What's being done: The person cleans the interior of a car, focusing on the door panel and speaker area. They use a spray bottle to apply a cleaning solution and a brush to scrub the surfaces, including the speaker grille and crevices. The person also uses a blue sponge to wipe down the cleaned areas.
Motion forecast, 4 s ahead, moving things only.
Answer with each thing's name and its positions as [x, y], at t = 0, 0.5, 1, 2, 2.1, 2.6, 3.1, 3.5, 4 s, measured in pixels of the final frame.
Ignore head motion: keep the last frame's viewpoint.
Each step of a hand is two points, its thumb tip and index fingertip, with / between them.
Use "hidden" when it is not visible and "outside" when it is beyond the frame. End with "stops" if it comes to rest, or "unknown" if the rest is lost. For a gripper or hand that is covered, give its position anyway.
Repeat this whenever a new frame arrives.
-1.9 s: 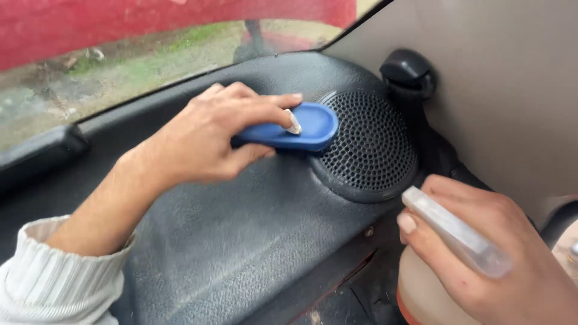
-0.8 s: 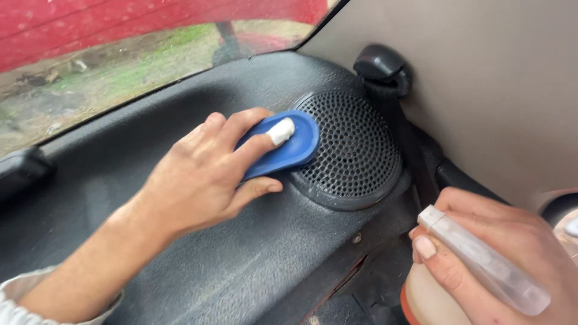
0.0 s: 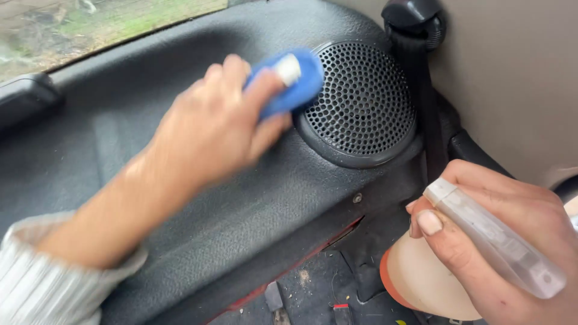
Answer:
blue scrub brush: [283, 86] [265, 73] [271, 48] [312, 55] [306, 115] [334, 115] [344, 94] [397, 159] [383, 147]
translucent spray bottle with orange base: [447, 266] [444, 262] [445, 262] [435, 217] [452, 226] [510, 313] outside outside [514, 322]
left hand: [285, 124]/[280, 77] [273, 110]/[266, 59] [282, 77]/[275, 26] [317, 92]/[323, 47] [306, 132]/[318, 82] [327, 163]/[341, 130] [339, 144]/[347, 120] [366, 165]/[385, 148] [359, 177]/[393, 145]
right hand: [424, 221]/[418, 225] [426, 215]/[419, 220] [427, 216]/[423, 221] [406, 147]/[407, 157] [413, 151]/[415, 170] [515, 277]/[502, 284] [514, 305]/[498, 301] [495, 294]/[481, 294] [499, 294]/[489, 294]

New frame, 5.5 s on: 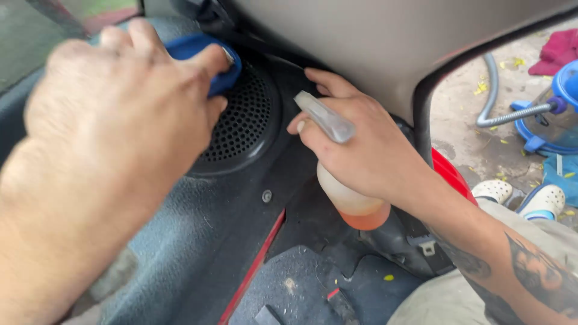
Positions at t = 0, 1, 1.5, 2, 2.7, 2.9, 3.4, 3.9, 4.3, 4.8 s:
blue scrub brush: [197, 66] [253, 145] hidden hidden [258, 55] [241, 99] [308, 125] [283, 115] [276, 83] [275, 124]
translucent spray bottle with orange base: [350, 176] [373, 197] [384, 201] [388, 189] [404, 191] [415, 210] [415, 211] [419, 208] [413, 199] [417, 203]
left hand: [216, 102]/[198, 61] [248, 195]/[250, 146] [254, 107]/[244, 90] unknown
right hand: [310, 132]/[299, 135] [331, 154]/[316, 151] [347, 161]/[336, 156] [354, 158]/[347, 158] [370, 164]/[362, 161] [378, 171]/[370, 168] [382, 169]/[373, 166] [384, 178]/[373, 177] [378, 177]/[364, 171] [383, 176]/[374, 172]

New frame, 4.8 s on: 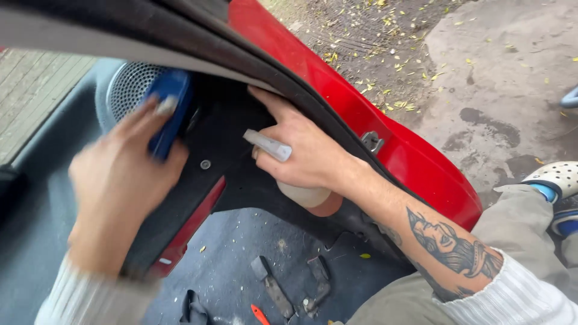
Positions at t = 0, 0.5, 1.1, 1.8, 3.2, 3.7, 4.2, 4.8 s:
blue scrub brush: [167, 113] [179, 91] [158, 90] [165, 102] [124, 91] [167, 147] [130, 151] [127, 141]
translucent spray bottle with orange base: [301, 183] [290, 171] [280, 167] [287, 182] [234, 176] [247, 171] [235, 184] [251, 188]
left hand: [180, 144]/[169, 100] [188, 139]/[180, 102] [171, 136]/[164, 99] [171, 146]/[176, 102] [126, 148]/[132, 112] [131, 182]/[156, 159] [114, 177]/[141, 159] [109, 161]/[116, 128]
right hand: [261, 156]/[264, 155] [235, 126]/[246, 122] [211, 114]/[230, 123] [214, 132]/[231, 137] [222, 150]/[230, 152] [239, 151]/[246, 154] [231, 171]/[236, 173] [250, 171]/[256, 173]

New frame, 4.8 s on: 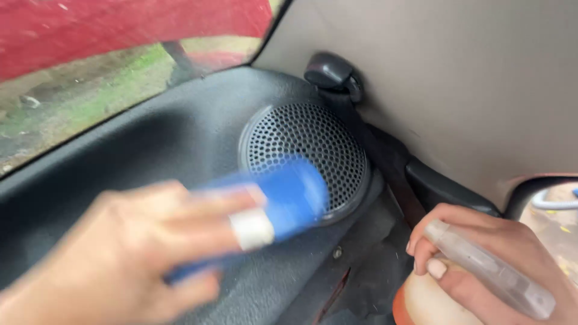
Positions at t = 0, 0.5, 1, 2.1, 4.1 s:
blue scrub brush: [253, 215] [227, 119] [168, 124] [275, 175] [275, 115]
translucent spray bottle with orange base: [447, 296] [427, 282] [410, 277] [505, 320] outside
left hand: [206, 244]/[248, 195] [205, 174]/[231, 132] [147, 163]/[170, 93] [255, 227]/[309, 205] [245, 153]/[285, 135]
right hand: [444, 270]/[439, 271] [398, 242]/[397, 230] [362, 221]/[392, 231] [519, 271]/[533, 275] [537, 287]/[531, 303]

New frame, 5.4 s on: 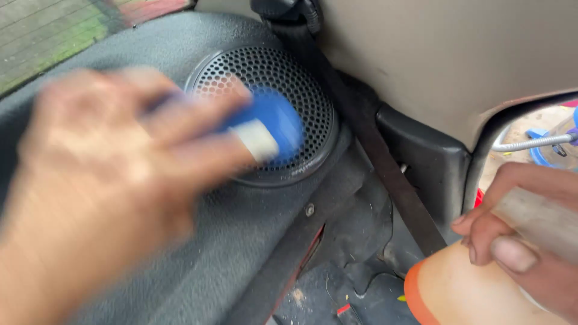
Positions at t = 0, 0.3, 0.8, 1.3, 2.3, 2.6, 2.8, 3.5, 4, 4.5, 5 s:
blue scrub brush: [233, 122] [254, 108] [150, 57] [302, 241] outside stops
translucent spray bottle with orange base: [479, 280] [488, 284] outside outside outside outside [483, 310] outside [394, 319] outside outside
left hand: [164, 133]/[223, 94] [204, 189]/[277, 149] [122, 88]/[154, 52] unknown
right hand: [506, 241]/[499, 249] [506, 251]/[500, 259] outside/[525, 310] outside [482, 311]/[470, 294] [474, 314]/[458, 293] [473, 295]/[459, 273] outside [384, 298]/[375, 291] outside outside

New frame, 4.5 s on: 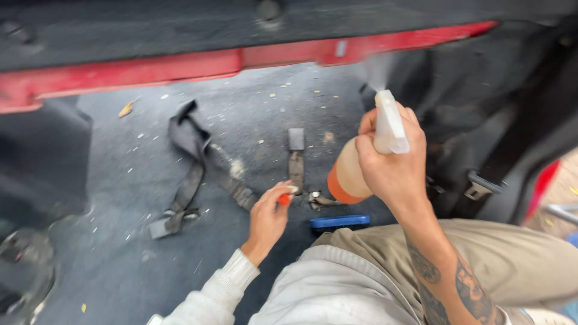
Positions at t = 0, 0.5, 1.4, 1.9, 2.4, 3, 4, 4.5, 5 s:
translucent spray bottle with orange base: [361, 161] [270, 174] [271, 188] [396, 215] [387, 215] [417, 217] [399, 231] [439, 246] [470, 253]
orange-handled paintbrush: [284, 199] [264, 206] [5, 170] [218, 134] [262, 104] [195, 114] [217, 120] [273, 107] [408, 90]
left hand: [287, 197]/[287, 188] [267, 202]/[266, 195] [48, 161]/[45, 173] [248, 125]/[244, 119] [288, 99]/[283, 96] [221, 107]/[216, 104] [237, 109]/[232, 116] [285, 111]/[289, 105] [396, 99]/[408, 89]
right hand: [360, 136]/[361, 130] [259, 152]/[253, 146] [270, 170]/[260, 158] [398, 190]/[401, 165] [398, 199]/[403, 171] [420, 199]/[425, 180] [405, 226]/[413, 206] [445, 234]/[457, 218] [480, 230]/[483, 228]

